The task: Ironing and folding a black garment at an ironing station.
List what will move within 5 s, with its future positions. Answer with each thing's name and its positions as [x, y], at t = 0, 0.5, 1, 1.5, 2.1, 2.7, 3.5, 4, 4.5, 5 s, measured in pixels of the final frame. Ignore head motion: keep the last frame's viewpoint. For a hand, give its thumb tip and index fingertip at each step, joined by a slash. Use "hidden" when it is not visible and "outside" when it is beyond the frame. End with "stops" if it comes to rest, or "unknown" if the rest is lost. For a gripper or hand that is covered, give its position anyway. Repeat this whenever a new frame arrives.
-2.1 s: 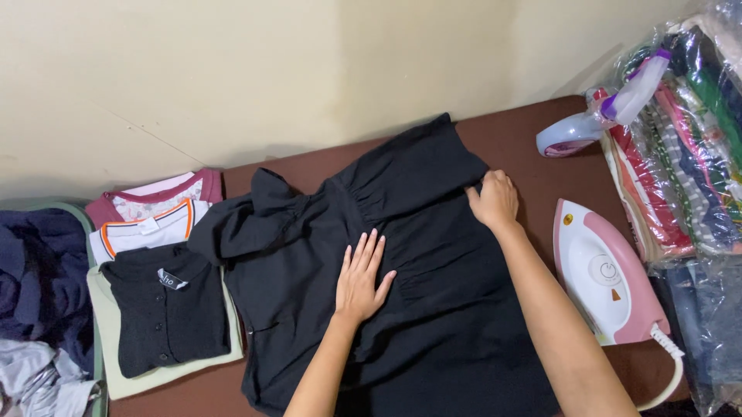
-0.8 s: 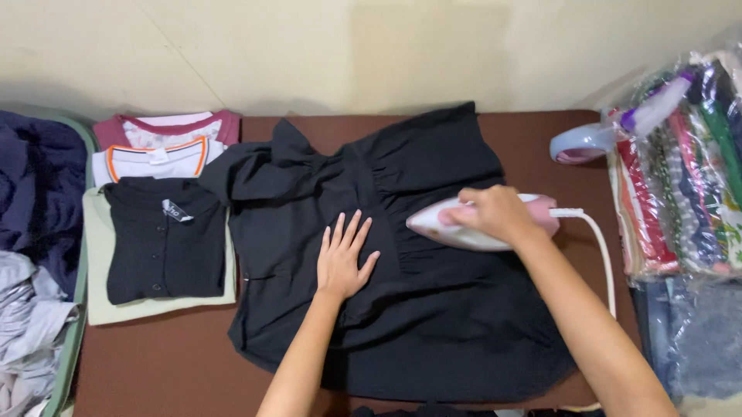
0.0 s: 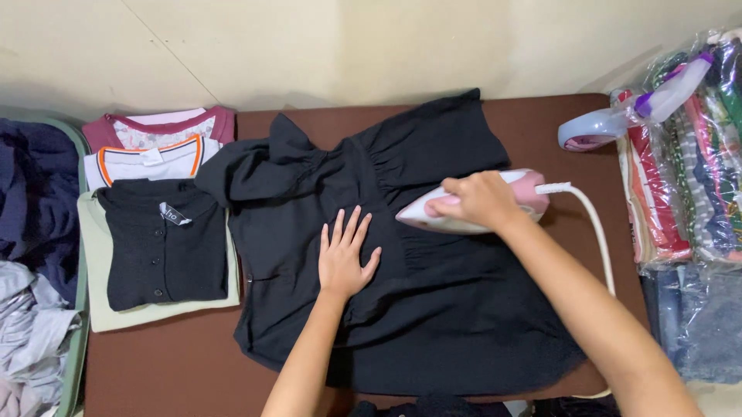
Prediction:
pink and white iron: [473, 203] [504, 197] [464, 208] [384, 224] [398, 234] [349, 248] [541, 208] [597, 225] stops
left hand: [378, 248]/[368, 212] [376, 249]/[365, 212] [291, 237]/[273, 224] [257, 225]/[242, 234] [309, 279]/[303, 246] [267, 286]/[258, 263] [272, 290]/[258, 268] [286, 277]/[247, 265] [282, 252]/[250, 255] [255, 275]/[221, 271]
right hand: [431, 208]/[454, 195] [465, 205]/[484, 190] [426, 192]/[445, 182] [338, 240]/[360, 224] [360, 258]/[377, 237] [303, 268]/[324, 251] [504, 184]/[527, 180] [534, 183]/[544, 171] [492, 192]/[506, 190] [527, 250]/[548, 236]

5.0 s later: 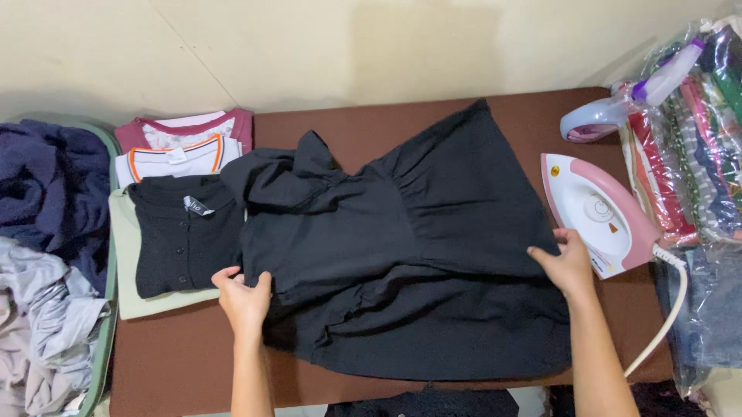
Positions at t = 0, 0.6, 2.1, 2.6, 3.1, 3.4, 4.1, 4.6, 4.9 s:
pink and white iron: [597, 214] [597, 214] [499, 187] [458, 178] [479, 177] [485, 160] [509, 160] [483, 175] [465, 166]
left hand: [268, 272]/[236, 268] [418, 258]/[386, 196] [393, 263]/[358, 206] [405, 235]/[364, 181] [404, 235]/[361, 182] [405, 234]/[357, 182] [403, 236]/[357, 181] [392, 239]/[341, 194] [363, 248]/[298, 223]
right hand: [530, 246]/[551, 232] [506, 203]/[519, 185] [478, 191]/[504, 185] [436, 174]/[461, 171] [456, 164]/[478, 162] [455, 144]/[477, 150] [495, 122]/[514, 137] [463, 154]/[485, 157] [443, 134]/[469, 142]

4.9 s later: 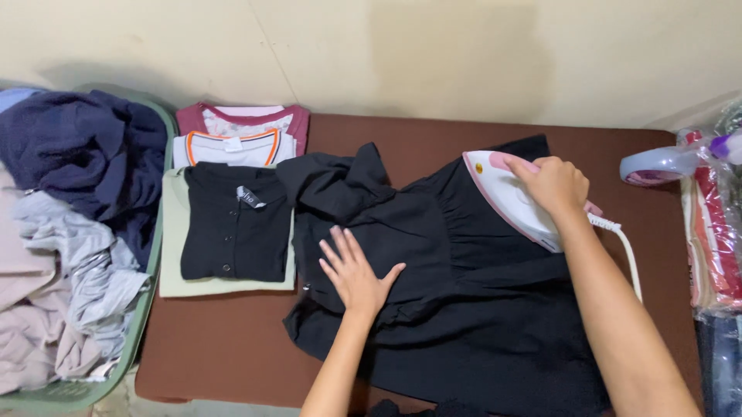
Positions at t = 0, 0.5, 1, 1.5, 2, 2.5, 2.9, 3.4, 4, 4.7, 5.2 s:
black long-sleeved dress: [452, 276] [452, 276] [452, 276] [452, 276] [452, 276] [452, 276] [452, 276] [452, 276] [455, 272] [472, 241] [477, 252]
pink and white iron: [524, 199] [443, 228] [480, 225] [478, 225] [466, 224] [455, 238] [433, 237] [576, 224] [679, 290] stops
left hand: [405, 265]/[344, 231] [383, 284]/[319, 253] [391, 203]/[372, 176] [410, 229]/[398, 195] [419, 250]/[387, 191] [388, 269]/[330, 228] [384, 268]/[318, 233] [381, 272]/[317, 236] [336, 192]/[302, 177] [342, 104]/[329, 99] [390, 230]/[355, 190]
right hand: [506, 164]/[529, 174] [415, 230]/[445, 218] [454, 214]/[480, 211] [454, 220]/[465, 194] [437, 218]/[450, 194] [434, 246]/[436, 218] [410, 244]/[413, 216] [550, 208]/[565, 187] [568, 195]/[576, 174] [600, 110]/[602, 98] [571, 246]/[598, 226]

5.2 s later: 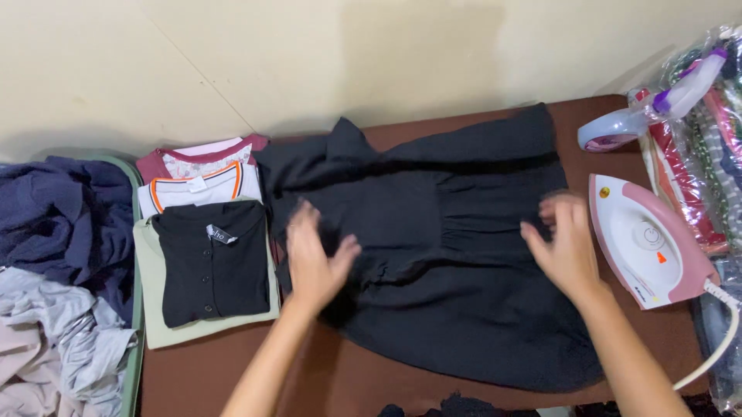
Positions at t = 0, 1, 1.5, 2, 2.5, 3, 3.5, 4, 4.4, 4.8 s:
black long-sleeved dress: [435, 249] [412, 229] [422, 221] [421, 214] [423, 223] [417, 258] [418, 260] [418, 251] [422, 259] [410, 266]
left hand: [348, 244]/[305, 213] [296, 251]/[282, 247] [300, 273]/[286, 263] [299, 269]/[287, 268] [306, 286]/[291, 282] [319, 327]/[297, 314] [321, 325]/[299, 311] [300, 332]/[303, 324] [300, 331]/[307, 322] [372, 301]/[350, 271]
right hand: [528, 224]/[547, 200] [520, 211]/[523, 202] [547, 261]/[556, 240] [541, 236]/[555, 232] [566, 260]/[577, 262] [501, 201]/[517, 189] [453, 68]/[450, 69] [568, 259]/[584, 244] [566, 284]/[608, 268] [440, 256]/[446, 229]

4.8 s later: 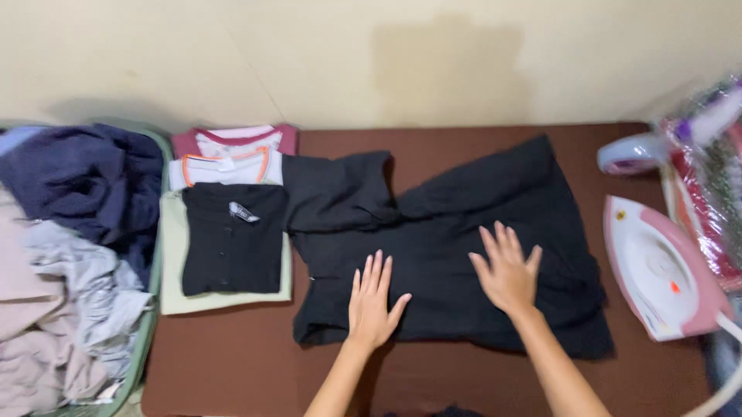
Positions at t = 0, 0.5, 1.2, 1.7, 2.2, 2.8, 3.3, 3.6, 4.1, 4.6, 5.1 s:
black long-sleeved dress: [441, 261] [454, 245] [439, 264] [437, 272] [453, 273] [445, 268] [445, 284] [449, 276] [452, 270] [454, 275] [461, 262]
left hand: [402, 287]/[385, 255] [301, 163]/[289, 161] [281, 146]/[274, 150] [282, 244]/[259, 231] [337, 268]/[361, 245] [341, 278]/[343, 240] [332, 310]/[368, 294] [376, 247]/[381, 261] [342, 237]/[336, 238] [339, 223]/[335, 218] [336, 197]/[326, 194]
right hand: [472, 254]/[481, 229] [527, 166]/[532, 178] [548, 159]/[552, 162] [591, 269]/[592, 277] [422, 235]/[389, 217] [394, 137]/[397, 133] outside [449, 403]/[399, 383] [569, 234]/[582, 235] [549, 185]/[544, 176] [578, 185]/[585, 191]

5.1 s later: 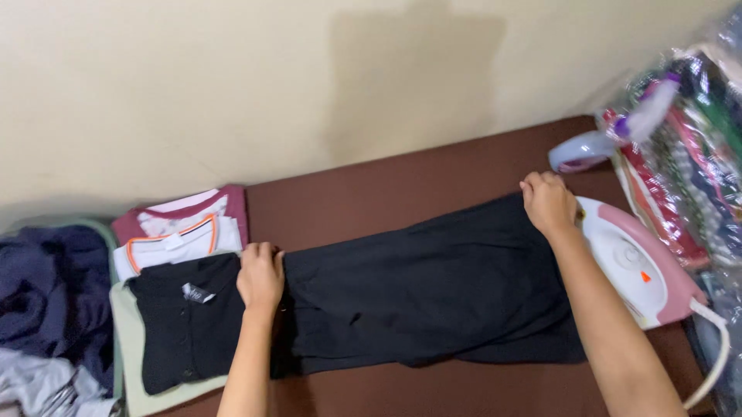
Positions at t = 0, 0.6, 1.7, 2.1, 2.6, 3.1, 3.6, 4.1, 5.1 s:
left hand: [283, 254]/[271, 252] [376, 334]/[397, 286] [368, 298]/[359, 281] [333, 303]/[342, 288] [350, 308]/[344, 307] [361, 310]/[335, 313] [385, 335]/[363, 279] [311, 273]/[303, 259] [300, 254]/[294, 244]
right hand: [521, 193]/[530, 197] [525, 268]/[553, 254] [527, 286]/[507, 251] [562, 322]/[529, 298] [524, 283]/[536, 272] [468, 258]/[482, 231] [327, 192]/[351, 155] [534, 271]/[563, 257] [502, 214]/[504, 212]

